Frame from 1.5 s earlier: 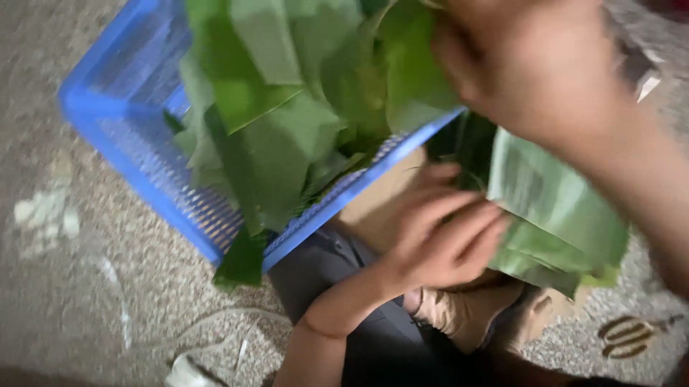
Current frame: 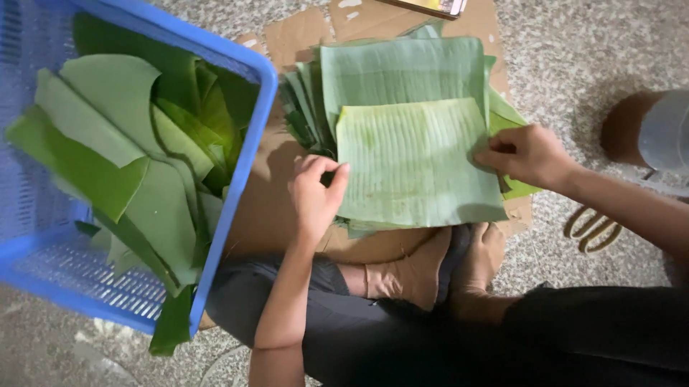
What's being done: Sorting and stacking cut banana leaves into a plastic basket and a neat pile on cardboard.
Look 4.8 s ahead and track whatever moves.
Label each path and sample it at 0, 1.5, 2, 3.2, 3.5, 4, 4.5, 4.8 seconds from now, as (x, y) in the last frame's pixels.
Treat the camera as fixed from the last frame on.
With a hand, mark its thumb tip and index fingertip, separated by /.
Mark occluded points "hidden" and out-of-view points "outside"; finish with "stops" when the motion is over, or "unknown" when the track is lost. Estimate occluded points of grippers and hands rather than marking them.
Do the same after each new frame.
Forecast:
small square banana leaf: (415, 163) (366, 281) stops
dark green banana leaf with folded edge: hidden (125, 220) (358, 214) (383, 259) stops
large pale square banana leaf: hidden hidden (128, 192) (304, 177) (347, 206) (144, 149) (389, 167) (387, 164)
left hand: (345, 168)/(338, 174) (69, 304)/(78, 297) (221, 204)/(216, 190) (292, 272)/(284, 258) (296, 240)/(271, 195) (65, 301)/(30, 260) (346, 175)/(311, 155) (331, 175)/(304, 155)
right hand: (479, 160)/(490, 161) (349, 319)/(303, 229) (399, 226)/(356, 191) (374, 231)/(328, 190) (412, 210)/(380, 190) (430, 184)/(414, 96) (442, 162)/(460, 166) (447, 162)/(461, 154)

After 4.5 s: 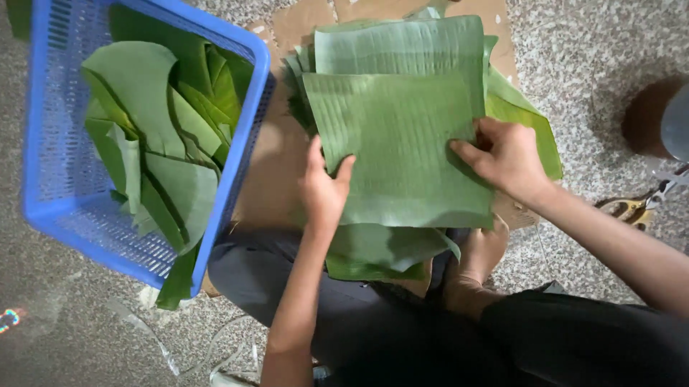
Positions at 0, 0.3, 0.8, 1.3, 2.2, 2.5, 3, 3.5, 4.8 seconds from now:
small square banana leaf: (366, 270) (366, 270) (366, 270) (366, 270) (366, 270) (366, 270) (366, 270) (377, 257) (424, 222)
dark green banana leaf with folded edge: (390, 245) (390, 245) (390, 245) (390, 245) (362, 330) (406, 163) (419, 148) (370, 196) (370, 196)
large pale square banana leaf: (401, 151) (398, 147) (399, 147) (398, 145) (342, 131) stops
left hand: (353, 159)/(318, 138) (337, 159)/(309, 139) (336, 160)/(331, 162) (333, 164)/(323, 163) (330, 321)/(319, 308) (355, 242)/(362, 235) (371, 221)/(357, 193) (337, 255)/(328, 248) (338, 196)/(322, 180)
right hand: (456, 146)/(477, 151) (465, 146)/(484, 136) (462, 141)/(478, 141) (464, 135)/(484, 129) (421, 287)/(400, 272) (484, 168)/(466, 175) (473, 175)/(443, 169) (495, 179)/(466, 180) (457, 210)/(436, 157)

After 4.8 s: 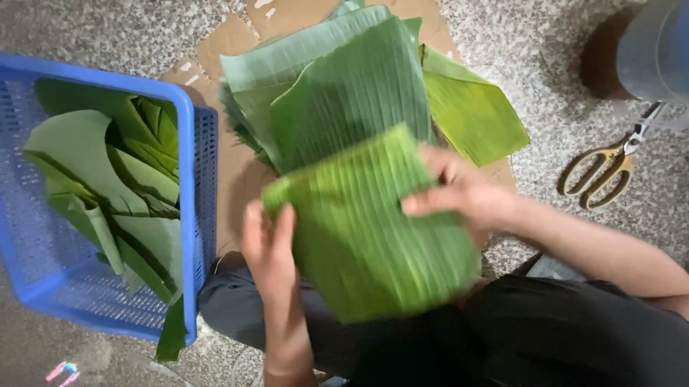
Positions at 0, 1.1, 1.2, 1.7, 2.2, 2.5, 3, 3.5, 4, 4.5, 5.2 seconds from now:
small square banana leaf: (368, 226) (315, 125) (304, 124) (304, 124) hidden hidden hidden hidden hidden hidden hidden
banana leaf with yellow patch: (75, 156) (75, 156) (75, 156) (99, 214) (306, 127) (331, 110) (328, 102) stops
bright green banana leaf: hidden hidden hidden hidden (138, 150) (138, 150) (138, 150) (111, 146) (119, 191) (370, 207) (360, 97)
left hand: (295, 211)/(280, 197) (238, 143)/(220, 131) (165, 153)/(129, 146) (95, 266)/(90, 259) (280, 163)/(264, 154) (312, 129)/(276, 105) (303, 145)/(279, 124) (153, 152)/(136, 158) (77, 287)/(70, 284) (268, 179)/(271, 155) (376, 152)/(348, 116)
right hand: (406, 206)/(380, 153) (355, 155)/(340, 125) (357, 157)/(342, 128) (350, 195)/(323, 142) (399, 162)/(410, 146) (402, 130)/(423, 113) (431, 125)/(446, 71) (441, 120)/(446, 92) (427, 149)/(422, 114) (420, 175)/(414, 152) (409, 92)/(433, 69)

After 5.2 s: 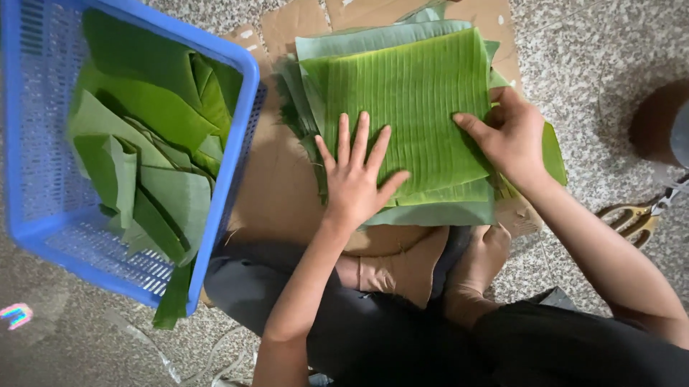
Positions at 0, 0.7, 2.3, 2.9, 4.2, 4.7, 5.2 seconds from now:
blue plastic basket: (124, 151) (124, 151) (148, 141) (140, 155) (147, 139) (142, 146) (142, 146)
bright green banana leaf: (404, 113) (427, 233) (392, 201) stops
left hand: (408, 169)/(391, 129) (212, 159)/(198, 141) (246, 187)/(232, 196) (243, 194)/(227, 201) (240, 194)/(227, 198) (318, 296)/(309, 279) (342, 301)/(338, 291)
right hand: (453, 120)/(481, 104) (495, 193)/(491, 182) (688, 279)/(647, 255) outside outside outside (603, 86)/(649, 75)

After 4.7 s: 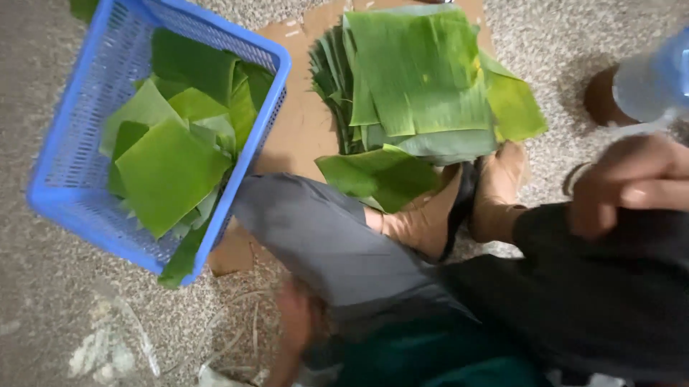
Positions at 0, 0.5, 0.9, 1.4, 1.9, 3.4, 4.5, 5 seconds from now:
white plastic ribbon: (242, 306) (242, 306) (242, 306) (284, 257) (310, 199) stops
dark folded banana leaf: (194, 65) (194, 65) (194, 65) (194, 65) (194, 65) (193, 93) (192, 94) (196, 80)
bunch of banana leaf pieces: (167, 167) (167, 167) (167, 167) (167, 167) (167, 167) (167, 167) (172, 155) (187, 141)
left hand: (315, 303)/(307, 285) (336, 319)/(332, 308) (340, 324)/(330, 308) (286, 251)/(271, 222) (401, 77)/(343, 89) (191, 122)/(157, 111) (201, 95)/(185, 93) (182, 114)/(168, 104)
right hand: outside/(659, 190) (520, 76)/(546, 73) unknown

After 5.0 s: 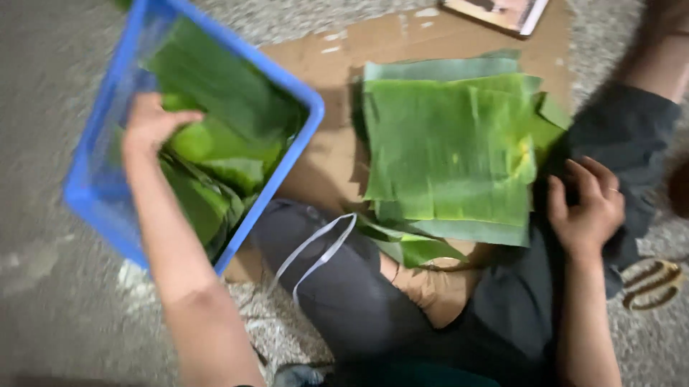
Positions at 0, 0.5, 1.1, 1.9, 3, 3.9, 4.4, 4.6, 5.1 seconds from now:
bunch of banana leaf pieces: (188, 177) (138, 122) (185, 132) (193, 141) stops
ribbed green banana leaf: hidden hidden hidden (141, 187) (174, 162) (403, 330) (451, 137) (456, 131) (451, 145)
left hand: (196, 121)/(183, 106) (195, 217)/(168, 184) (244, 170)/(200, 152) (89, 216)/(68, 203) (107, 188)/(99, 179) (389, 334)/(407, 341) (394, 143)/(396, 122) (428, 162)/(437, 139) (438, 162)/(439, 138)
right hand: (556, 181)/(571, 166) (553, 179)/(565, 166) (555, 180)/(563, 168) (554, 178)/(560, 167) (554, 183)/(563, 172) (441, 362)/(444, 302) (502, 149)/(504, 160) (501, 148)/(503, 161) (431, 244)/(441, 212)

